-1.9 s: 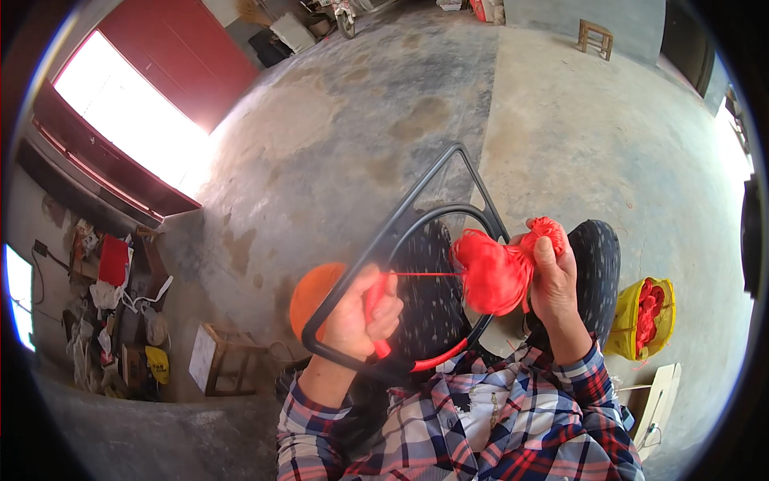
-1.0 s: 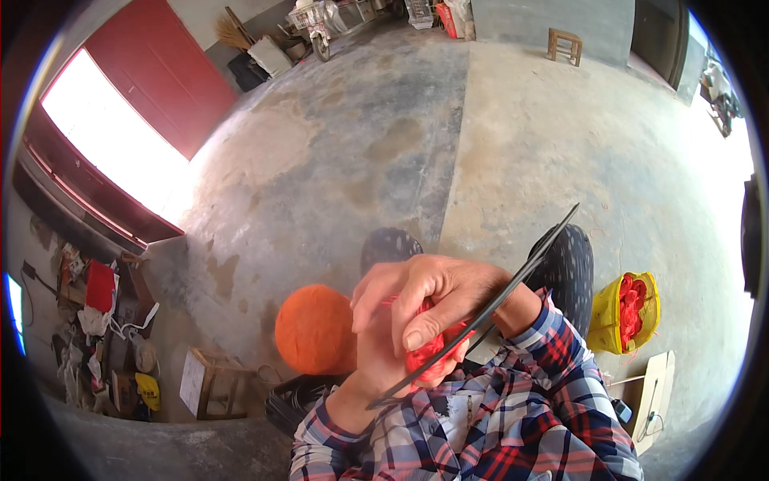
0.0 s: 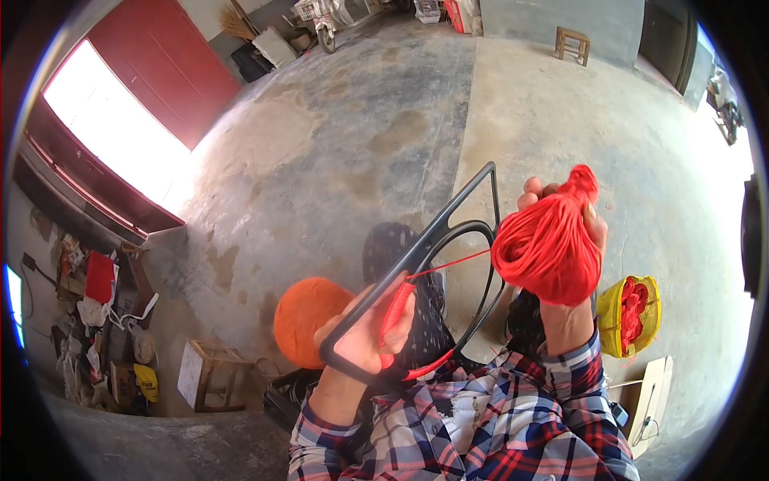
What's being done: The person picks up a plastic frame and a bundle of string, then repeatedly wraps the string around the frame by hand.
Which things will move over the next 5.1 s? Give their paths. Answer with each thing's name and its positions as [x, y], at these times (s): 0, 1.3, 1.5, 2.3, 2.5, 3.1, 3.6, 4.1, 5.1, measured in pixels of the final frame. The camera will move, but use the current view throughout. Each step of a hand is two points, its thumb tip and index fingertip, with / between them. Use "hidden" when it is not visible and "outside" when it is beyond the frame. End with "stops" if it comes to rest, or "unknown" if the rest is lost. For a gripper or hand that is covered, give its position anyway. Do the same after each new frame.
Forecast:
black plastic frame: [430, 286] [461, 296] [426, 280] [420, 283] [399, 283] [432, 267] [454, 277] [441, 276] [399, 275]
bundle of red string: [550, 243] [406, 305] [372, 287] [501, 232] [543, 222] [463, 249] [504, 253] [473, 222] [521, 333]
left hand: [350, 298]/[402, 274] [373, 308]/[443, 321] [337, 294]/[405, 288] [354, 312]/[388, 276] [340, 301]/[351, 275] [373, 316]/[381, 277] [397, 357]/[412, 328] [376, 343]/[393, 313] [331, 315]/[359, 303]
right hand: [595, 204]/[555, 185] [402, 269]/[388, 257] [440, 312]/[435, 274] [536, 204]/[506, 188] [577, 198]/[553, 187] [489, 219]/[451, 208] [528, 200]/[483, 185] [474, 223]/[455, 213] [564, 296]/[517, 289]

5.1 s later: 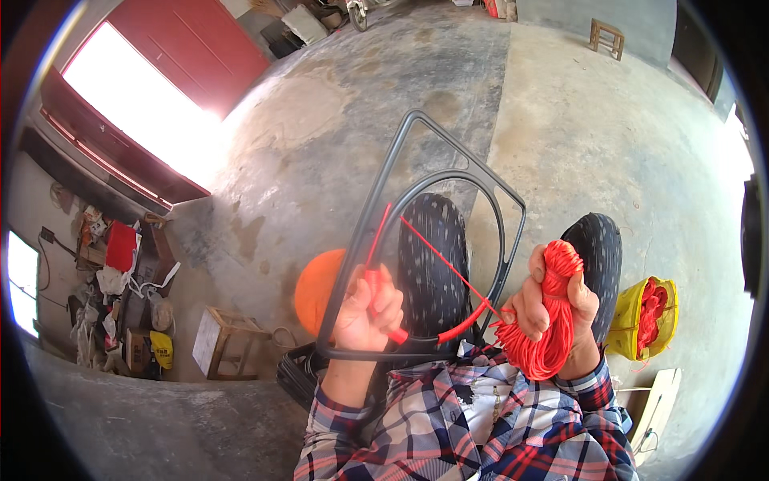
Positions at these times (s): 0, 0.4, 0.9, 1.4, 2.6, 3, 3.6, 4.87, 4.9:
black plastic frame: [427, 247] [425, 249] [425, 247] [428, 249] [434, 245] [433, 244] [434, 246] [405, 249] [403, 250]
bundle of red string: [544, 315] [540, 311] [536, 308] [531, 309] [530, 312] [528, 313] [528, 315] [529, 294] [525, 293]
left hand: [354, 283]/[384, 273] [352, 271]/[380, 285] [358, 267]/[387, 277] [366, 273]/[395, 286] [368, 264]/[398, 268] [367, 265]/[395, 277] [365, 271]/[396, 274] [344, 235]/[389, 232] [346, 234]/[390, 232]
right hand: [590, 281]/[543, 270] [578, 269]/[536, 268] [564, 264]/[529, 265] [555, 257]/[522, 268] [549, 265]/[517, 275] [546, 268]/[515, 277] [545, 270]/[515, 279] [543, 241]/[521, 250] [542, 239]/[520, 247]

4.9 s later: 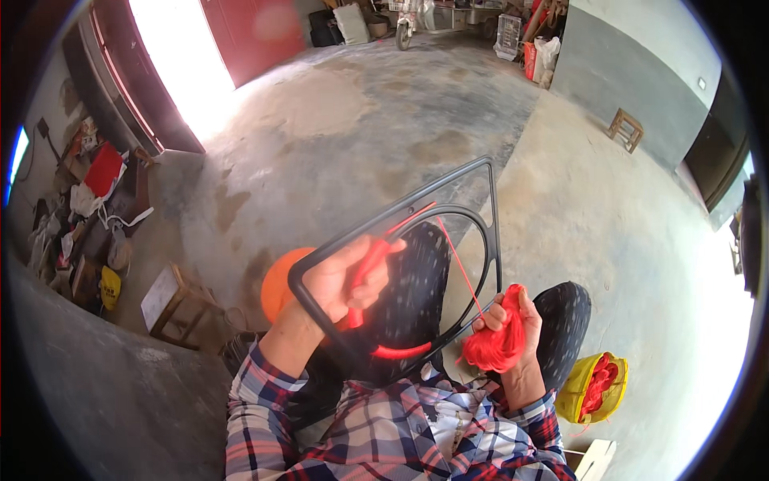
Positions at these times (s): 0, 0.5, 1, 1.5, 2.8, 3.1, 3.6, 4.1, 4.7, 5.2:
black plastic frame: [411, 267] [457, 274] [479, 280] [478, 280] [394, 257] [396, 262] [402, 266] [465, 269] [515, 316] [488, 280]
bundle of red string: [500, 335] [467, 244] [514, 225] [507, 235] [533, 312] [561, 318] [562, 348] [461, 333] [460, 298] [428, 295]
left hand: [363, 236]/[401, 247] [405, 288]/[437, 286] [427, 287]/[459, 287] [431, 286]/[460, 283] [329, 234]/[364, 242] [336, 240]/[367, 250] [348, 242]/[374, 268] [422, 293]/[445, 277] [446, 273]/[486, 326] [445, 273]/[463, 274]
right hand: [526, 291]/[505, 293] [490, 235]/[484, 215] [583, 230]/[555, 192] [556, 236]/[542, 231] [552, 336]/[565, 293] [595, 328]/[587, 282] [601, 309]/[577, 290] [462, 303]/[452, 289] [479, 293]/[463, 278] [474, 287]/[470, 262]

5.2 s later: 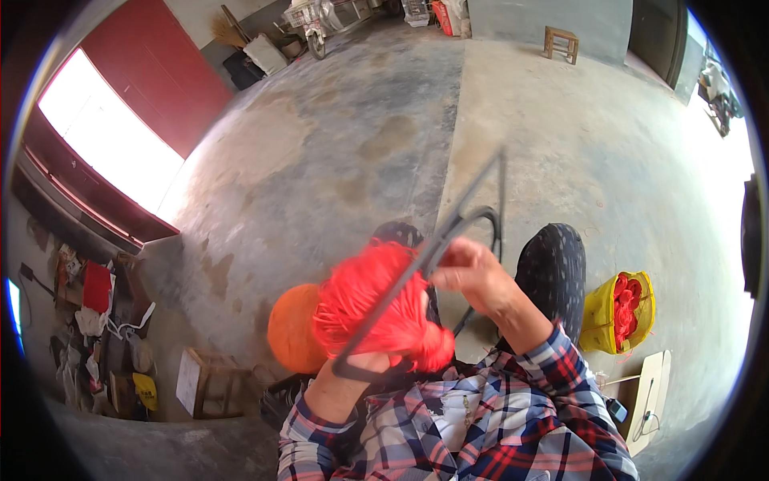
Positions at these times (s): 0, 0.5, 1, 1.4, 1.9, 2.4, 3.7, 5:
black plastic frame: [435, 271] [405, 268] [379, 271] [378, 271] [417, 257] [445, 258] [447, 253] [477, 272]
bundle of red string: [379, 307] [488, 295] [521, 291] [526, 291] [466, 325] [462, 315] [401, 266] [530, 261]
left hand: [386, 281]/[409, 273] [379, 311]/[378, 255] [325, 297]/[328, 264] [318, 281]/[346, 265] [360, 262]/[389, 276] [407, 261]/[433, 257] [418, 300]/[418, 246] [421, 347]/[441, 314]
right hand: [432, 277]/[421, 255] [549, 262]/[521, 236] [536, 249]/[516, 256] [551, 243]/[522, 251] [452, 324]/[464, 309] [448, 295]/[452, 295] [444, 318]/[443, 274] [549, 202]/[509, 173]

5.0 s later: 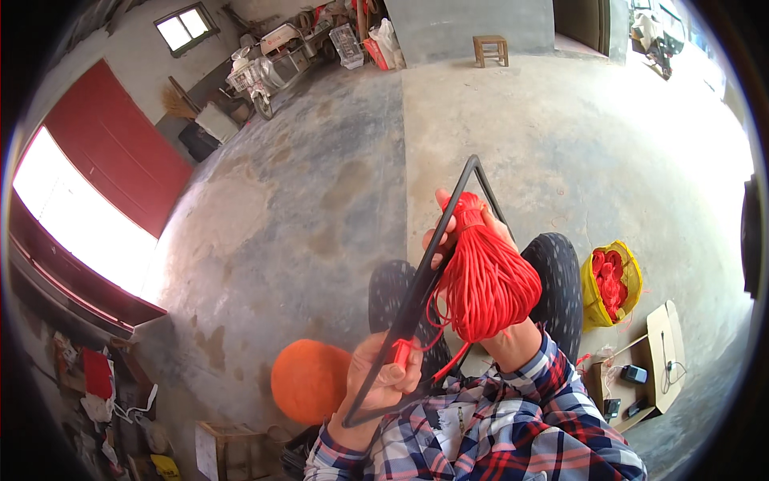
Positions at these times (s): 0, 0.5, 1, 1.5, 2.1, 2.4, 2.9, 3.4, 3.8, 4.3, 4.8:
black plastic frame: [433, 295] [425, 301] [397, 299] [393, 302] [397, 293] [428, 297] [437, 304] [443, 305] [463, 309] [448, 307] [430, 307]
bundle of red string: [483, 271] [460, 241] [468, 303] [461, 322] [429, 353] [476, 311] [445, 314] [409, 320] [421, 314] [480, 322] [459, 300]
left hand: [396, 373]/[410, 340] [379, 367]/[391, 355] [356, 354]/[367, 341] [341, 353]/[370, 335] [356, 343]/[368, 303] [384, 352]/[382, 318] [391, 331]/[398, 323] [406, 337]/[406, 302] [421, 352]/[409, 288] [402, 338]/[397, 328] [397, 330]/[390, 317]
right hand: [488, 210]/[442, 196] [450, 263]/[432, 247] [514, 284]/[482, 257] [489, 285]/[447, 283] [421, 345]/[404, 331] [486, 269]/[472, 271] [457, 301]/[443, 276] [430, 304]/[428, 299] [425, 275]/[402, 287] [514, 297]/[476, 291] [479, 271]/[465, 264]

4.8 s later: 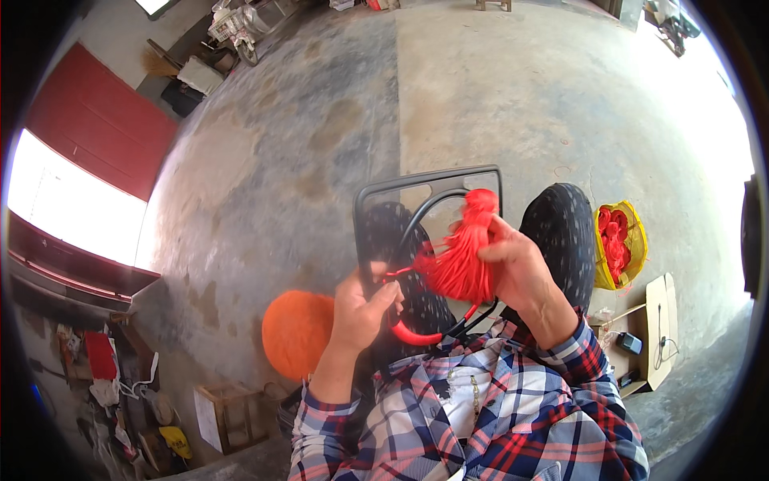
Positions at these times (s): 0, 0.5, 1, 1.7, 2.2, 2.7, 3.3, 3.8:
black plastic frame: [433, 259] [454, 256] [465, 263] [422, 259] [448, 259] [467, 262] [413, 260] [420, 260]
bundle of red string: [466, 253] [422, 273] [432, 244] [544, 209] [423, 267] [424, 255] [552, 311] [481, 255]
left hand: [397, 286]/[388, 269] [414, 294]/[400, 241] [416, 304]/[389, 242] [375, 281]/[375, 274] [417, 295]/[403, 240] [416, 313]/[396, 250] [375, 289]/[368, 267] [384, 292]/[379, 286]
right hand: [490, 221]/[473, 212] [466, 237]/[442, 239] [462, 226]/[437, 222] [556, 182]/[541, 178] [420, 255]/[420, 233] [439, 216]/[417, 214] [599, 299]/[549, 292] [493, 236]/[476, 222]

